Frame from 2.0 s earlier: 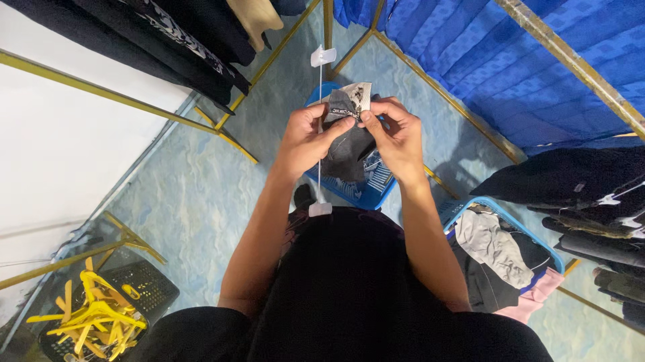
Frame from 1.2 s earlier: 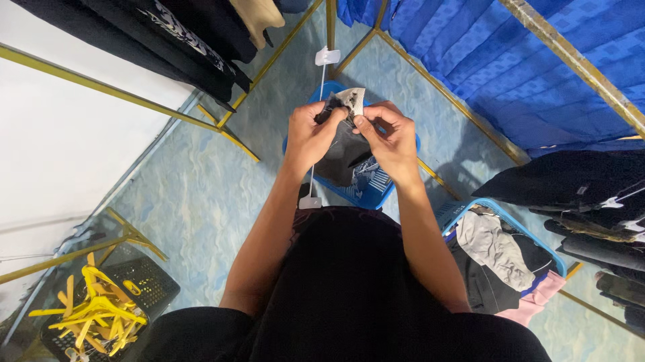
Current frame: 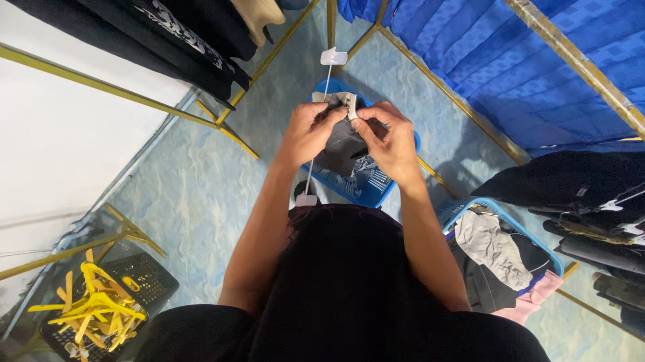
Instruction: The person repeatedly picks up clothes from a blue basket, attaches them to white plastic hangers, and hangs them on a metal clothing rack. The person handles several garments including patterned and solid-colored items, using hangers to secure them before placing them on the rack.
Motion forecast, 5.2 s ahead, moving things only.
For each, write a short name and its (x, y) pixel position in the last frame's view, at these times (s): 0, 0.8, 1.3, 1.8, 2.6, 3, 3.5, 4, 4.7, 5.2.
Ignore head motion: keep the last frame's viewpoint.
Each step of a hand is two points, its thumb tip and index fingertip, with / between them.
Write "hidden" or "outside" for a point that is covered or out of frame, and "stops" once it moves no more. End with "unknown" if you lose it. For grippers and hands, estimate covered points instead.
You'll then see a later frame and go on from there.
dark grey shorts with pale waistband lining: (342, 139) (343, 143) (347, 145) (343, 150) (349, 148) (347, 147) (348, 148) (351, 143) stops
left hand: (343, 111)/(341, 120) (344, 121)/(346, 126) (343, 120)/(349, 127) (345, 122)/(341, 131) (349, 129)/(345, 131) (345, 123)/(346, 127) (348, 122)/(345, 134) (351, 120)/(358, 124) stops
right hand: (355, 122)/(356, 116) (358, 123)/(352, 120) (360, 124)/(356, 122) (358, 127)/(356, 120) (360, 120)/(362, 117) (365, 122)/(360, 121) (362, 124)/(358, 123) (375, 118)/(362, 114) stops

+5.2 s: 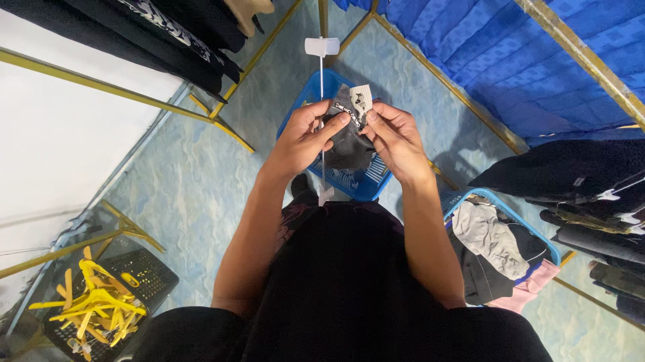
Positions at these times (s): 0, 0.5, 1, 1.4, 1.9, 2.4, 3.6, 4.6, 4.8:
left hand: (346, 117)/(353, 116) (345, 111)/(349, 115) (355, 119)/(346, 116) (351, 115)/(342, 116) (352, 117)/(340, 117) (350, 121)/(344, 111) (351, 121)/(351, 114) (351, 122)/(349, 115) (348, 120)/(342, 115)
right hand: (371, 113)/(358, 112) (375, 108)/(364, 101) (372, 111)/(363, 104) (367, 115)/(360, 110) (364, 112)/(356, 110) (360, 117)/(359, 111) (364, 109)/(370, 105) (361, 116)/(362, 109) (357, 118)/(360, 109)

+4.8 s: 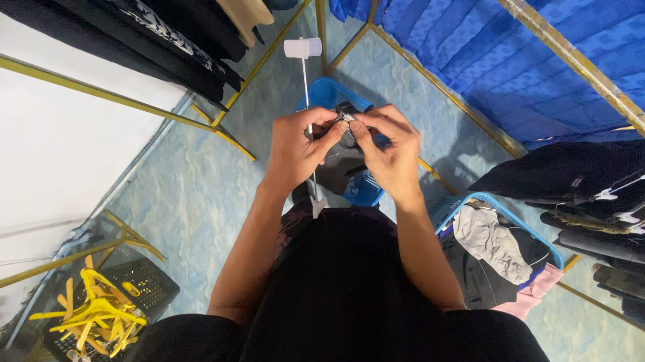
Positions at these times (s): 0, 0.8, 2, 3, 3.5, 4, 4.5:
dark grey shorts with pale waistband lining: (343, 151) (347, 144) (346, 138) (346, 140) (347, 149) stops
left hand: (344, 126)/(338, 121) (338, 118)/(341, 116) (349, 131)/(336, 108) (348, 134)/(339, 113) stops
right hand: (354, 124)/(356, 115) (357, 127)/(359, 107) (358, 130)/(368, 110) (357, 133)/(367, 119) (358, 132)/(367, 116) (357, 137)/(363, 122) (361, 130)/(370, 125)

